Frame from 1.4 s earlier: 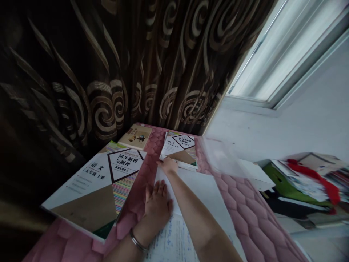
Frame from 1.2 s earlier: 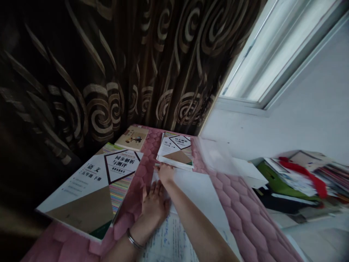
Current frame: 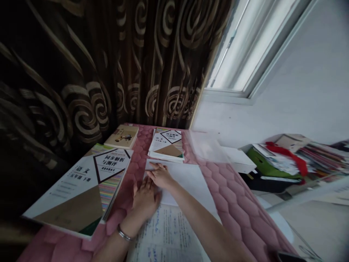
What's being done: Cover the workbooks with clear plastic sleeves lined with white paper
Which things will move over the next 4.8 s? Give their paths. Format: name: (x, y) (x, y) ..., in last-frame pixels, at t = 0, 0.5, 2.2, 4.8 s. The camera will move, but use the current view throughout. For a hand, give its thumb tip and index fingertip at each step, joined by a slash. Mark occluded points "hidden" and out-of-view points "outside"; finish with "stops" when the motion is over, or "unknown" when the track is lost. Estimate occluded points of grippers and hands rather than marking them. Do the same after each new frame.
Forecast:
blue and white math workbook in clear sleeve: (176, 206) (176, 206) (172, 206) (189, 218)
left hand: (157, 192)/(155, 182) (157, 192)/(155, 183) (211, 198)/(206, 185) unknown
right hand: (147, 173)/(146, 174) (146, 167)/(145, 161) (201, 178)/(199, 166) (221, 193)/(230, 198)

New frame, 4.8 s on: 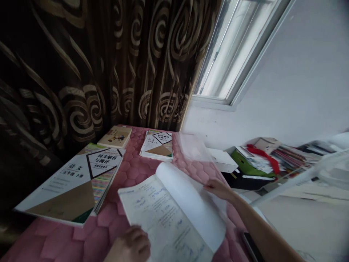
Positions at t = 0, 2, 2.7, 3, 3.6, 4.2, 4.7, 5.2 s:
blue and white math workbook in clear sleeve: (176, 211) (152, 195) (150, 193) (151, 195) (151, 193) (162, 197) (161, 197) (159, 198)
right hand: (203, 187)/(211, 191) (165, 185)/(158, 178) (129, 208)/(133, 190) (117, 226)/(125, 196) (173, 175)/(173, 177) (181, 180)/(181, 177) (143, 181)/(148, 178) (142, 160)/(147, 160)

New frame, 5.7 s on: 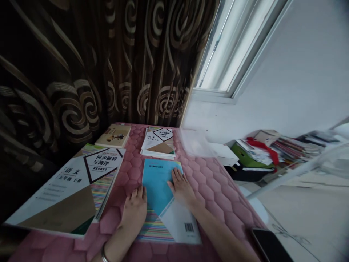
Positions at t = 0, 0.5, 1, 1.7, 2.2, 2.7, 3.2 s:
left hand: (139, 199)/(146, 189) (166, 178)/(169, 169) (155, 168)/(152, 159) (154, 167)/(152, 159) (156, 213)/(159, 195) (150, 212)/(157, 195) (152, 210)/(156, 194)
right hand: (166, 182)/(170, 171) (170, 181)/(172, 171) (168, 178)/(171, 169) (173, 167)/(177, 161) (174, 167)/(178, 161) (151, 208)/(157, 190) (178, 218)/(179, 198)

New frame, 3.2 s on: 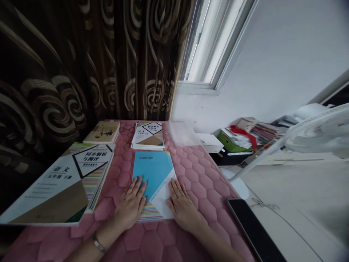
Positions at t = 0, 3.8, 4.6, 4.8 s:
blue and white math workbook in clear sleeve: (154, 183) (155, 163) (153, 161) (153, 161)
left hand: (144, 197)/(147, 182) (135, 152)/(133, 148) (134, 151)/(135, 145) (134, 154)/(135, 148)

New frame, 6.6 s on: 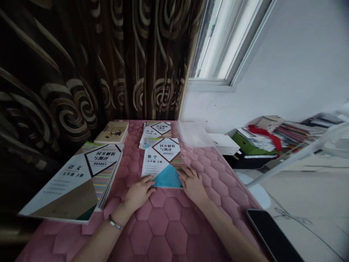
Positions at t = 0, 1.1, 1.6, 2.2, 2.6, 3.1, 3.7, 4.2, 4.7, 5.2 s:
blue and white math workbook in clear sleeve: (162, 162) (163, 162) (163, 162) (162, 162) (163, 162) (162, 162) (163, 163) (157, 177) (166, 178) (164, 169)
left hand: (152, 189)/(156, 184) (142, 185)/(142, 186) (154, 190)/(158, 185) (146, 185)/(149, 185) (142, 185)/(143, 186) (141, 184)/(143, 184) (143, 178)/(140, 173) (128, 177)/(129, 174) (139, 157)/(141, 155) (142, 160)/(143, 156)
right hand: (179, 177)/(174, 172) (186, 187)/(181, 187) (178, 189)/(174, 186) (173, 186)/(171, 185) (187, 187)/(180, 185) (189, 187)/(180, 185) (169, 148)/(167, 142) (177, 151)/(178, 150) (197, 175)/(198, 179) (194, 172)/(193, 169)

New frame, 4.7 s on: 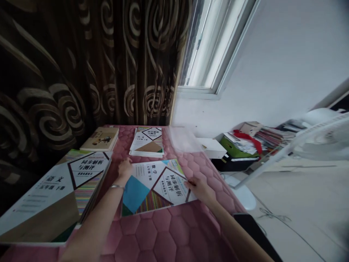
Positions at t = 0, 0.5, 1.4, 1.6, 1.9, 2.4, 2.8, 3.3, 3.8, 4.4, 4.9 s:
blue and white math workbook in clear sleeve: (156, 186) (155, 176) (155, 176) (154, 176) (155, 177) (155, 177) (154, 176) (154, 176) (154, 176) (155, 176) (153, 180)
left hand: (130, 164)/(131, 162) (132, 168)/(134, 164) (146, 196)/(150, 181) (131, 194)/(136, 181) (122, 195)/(129, 183) (118, 194)/(126, 185) (143, 199)/(149, 196) (132, 195)/(136, 196) (119, 195)/(126, 194) (133, 197)/(138, 196) (154, 200)/(156, 196)
right hand: (187, 181)/(187, 186) (184, 178)/(183, 175) (167, 197)/(162, 195) (182, 196)/(176, 193) (188, 196)/(183, 194) (190, 197)/(185, 196) (169, 199)/(165, 197) (174, 196)/(173, 200) (189, 196)/(185, 197) (180, 181)/(176, 182) (164, 160)/(163, 161)

